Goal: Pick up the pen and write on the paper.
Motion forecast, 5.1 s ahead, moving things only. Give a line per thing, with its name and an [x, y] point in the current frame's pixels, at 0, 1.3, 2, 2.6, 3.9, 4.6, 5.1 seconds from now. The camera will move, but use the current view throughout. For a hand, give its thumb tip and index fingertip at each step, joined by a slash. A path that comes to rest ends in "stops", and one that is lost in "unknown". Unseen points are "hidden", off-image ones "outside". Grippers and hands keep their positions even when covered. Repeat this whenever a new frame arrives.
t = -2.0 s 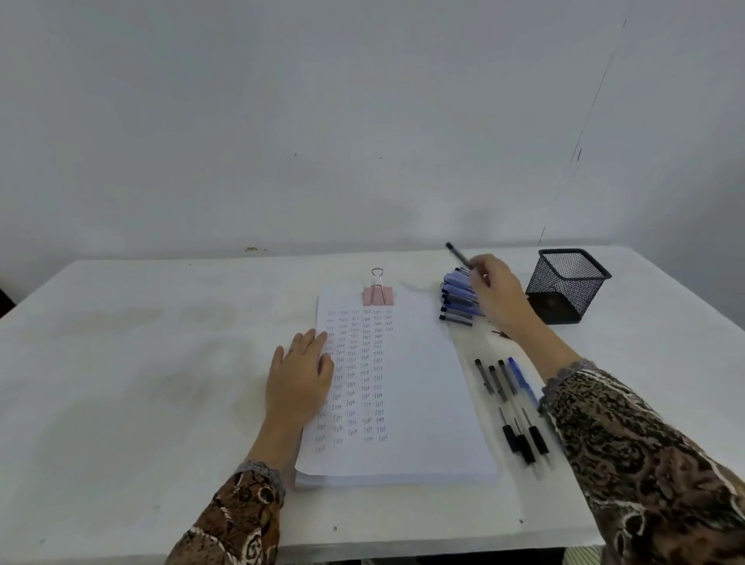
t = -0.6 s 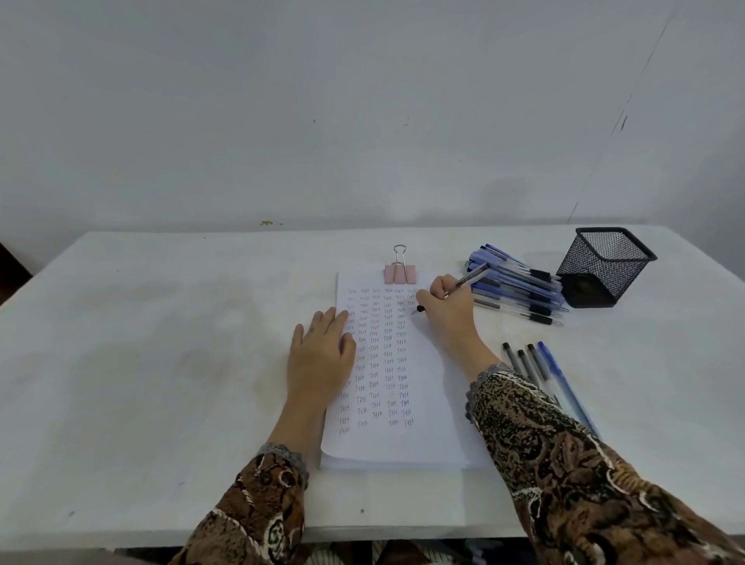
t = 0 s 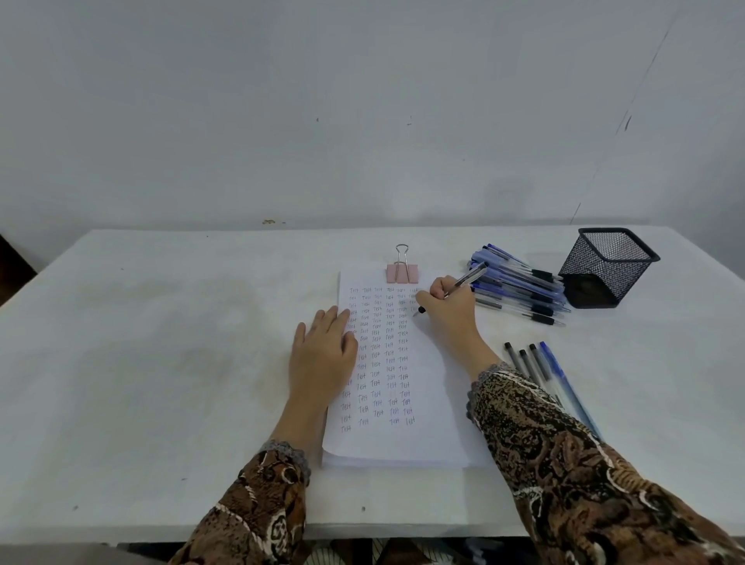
clear pen with black grip: [454, 288] [454, 295] [494, 320] [587, 392] stops
clear pen with black grip: [520, 312] [520, 312] [520, 312] [520, 312] [476, 302] [470, 307] [467, 308]
right hand: [423, 299]/[444, 299] [461, 260]/[453, 279] [474, 290]/[466, 296] [563, 315]/[563, 317] [530, 276]/[487, 306] [516, 286]/[487, 305] [511, 288]/[484, 308]

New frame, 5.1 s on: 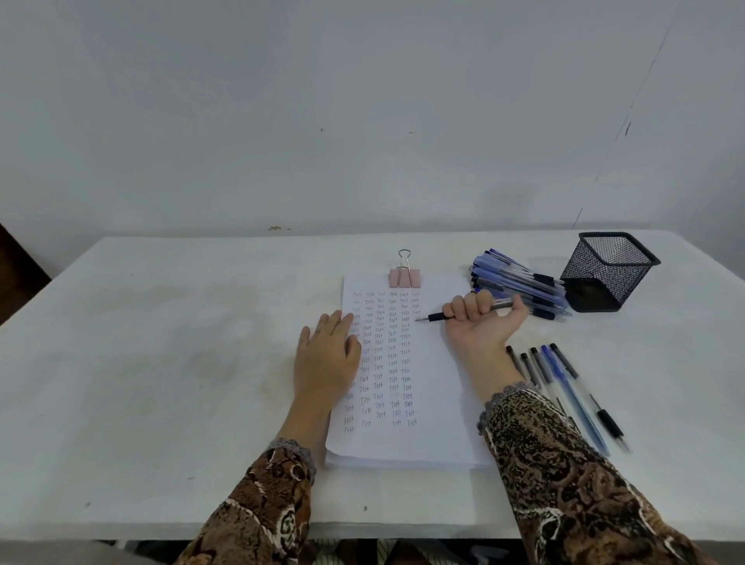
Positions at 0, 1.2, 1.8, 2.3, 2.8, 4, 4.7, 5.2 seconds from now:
clear pen with black grip: [468, 311] [456, 295] [451, 295] [452, 293] [454, 293] [565, 338] hidden hidden
right hand: [512, 292]/[485, 311] [426, 312]/[443, 307] [423, 310]/[441, 309] [424, 309]/[442, 308] [427, 307]/[444, 307] [557, 320]/[560, 329] [516, 302]/[509, 295] [512, 301]/[516, 299]

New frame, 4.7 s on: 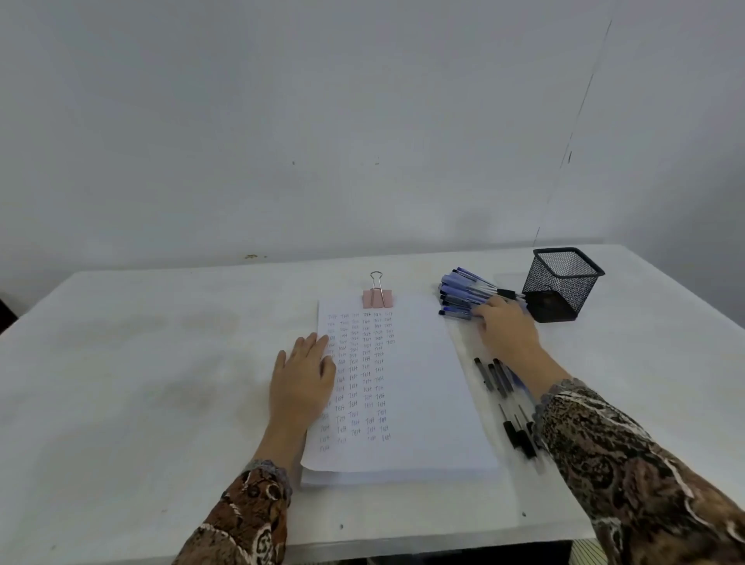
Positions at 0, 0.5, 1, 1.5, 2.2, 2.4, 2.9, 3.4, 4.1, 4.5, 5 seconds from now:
clear pen with black grip: [480, 318] [480, 319] [465, 301] [437, 302] [424, 308] [424, 315] [418, 317] [419, 317] [422, 318] [420, 323] [404, 341]
right hand: [482, 316]/[475, 310] [478, 315]/[482, 313] [468, 304]/[456, 296] [487, 274]/[449, 310] [410, 295]/[408, 304] [401, 326]/[422, 320] [398, 333]/[419, 326] [400, 332]/[419, 329] [403, 330]/[422, 328] [437, 296]/[420, 313] [410, 320]/[397, 320]

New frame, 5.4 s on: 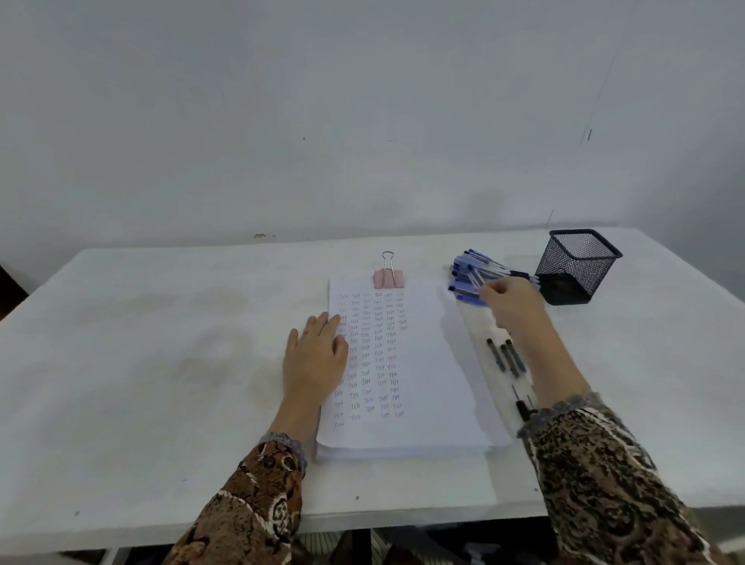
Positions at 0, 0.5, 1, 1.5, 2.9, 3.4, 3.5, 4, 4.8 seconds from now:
clear pen with black grip: [497, 301] [572, 374] hidden hidden [569, 373] stops
blue pen: [502, 306] [502, 306] [498, 307] [501, 270] [441, 303] [437, 303] [439, 303] [438, 302] [456, 302]
right hand: [483, 287]/[478, 294] [549, 347]/[563, 356] [489, 307]/[486, 297] [491, 273]/[480, 270] [413, 321]/[435, 315] [411, 320]/[431, 317] [412, 320]/[433, 316] [414, 320]/[435, 315] [465, 280]/[449, 298]

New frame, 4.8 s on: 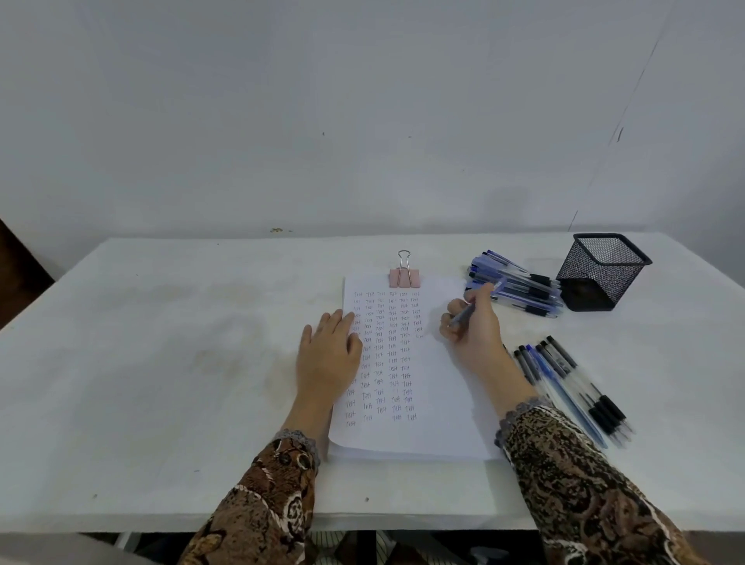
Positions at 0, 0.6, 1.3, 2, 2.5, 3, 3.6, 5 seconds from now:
blue pen: [474, 305] [457, 318] [564, 386] hidden hidden hidden [567, 390] [567, 390]
clear pen with black grip: [514, 303] [514, 303] [514, 303] [514, 303] [515, 293] [484, 291] [471, 296] [458, 312]
right hand: [483, 282]/[467, 300] [457, 298]/[449, 301] [543, 359]/[557, 360] [513, 305]/[504, 293] [515, 297]/[506, 290] [536, 268]/[497, 299] [490, 283]/[445, 287] [427, 330]/[448, 326]

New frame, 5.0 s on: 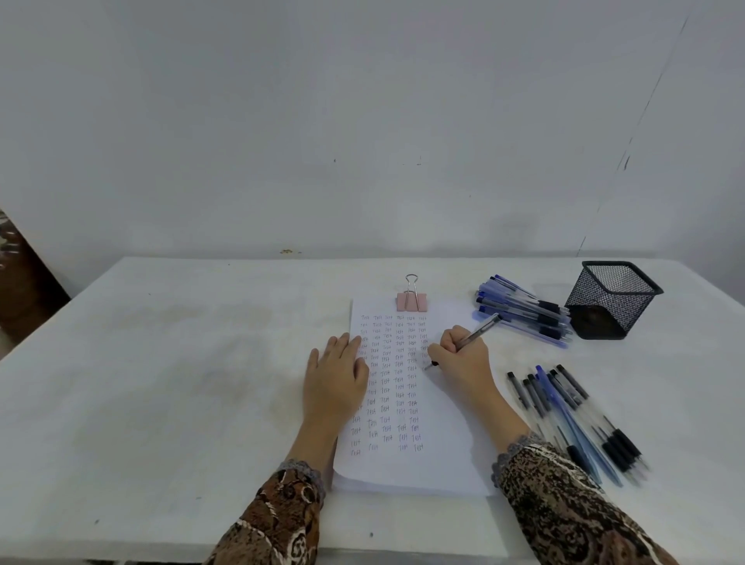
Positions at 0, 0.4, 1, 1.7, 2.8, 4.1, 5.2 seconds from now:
clear pen with black grip: [466, 341] [467, 340] [481, 340] [456, 356] [595, 408] [601, 415] [601, 415]
blue pen: [523, 332] [523, 332] [523, 332] [523, 332] [523, 332] [430, 369] [464, 334]
light blue pen cap: hidden hidden hidden [487, 320] [487, 320] [376, 373] [383, 377]
right hand: [434, 355]/[456, 353] [437, 355]/[459, 353] [450, 338]/[472, 343] [458, 327]/[444, 326] [563, 353]/[566, 355] [388, 367]/[385, 348] [434, 342]/[448, 340]

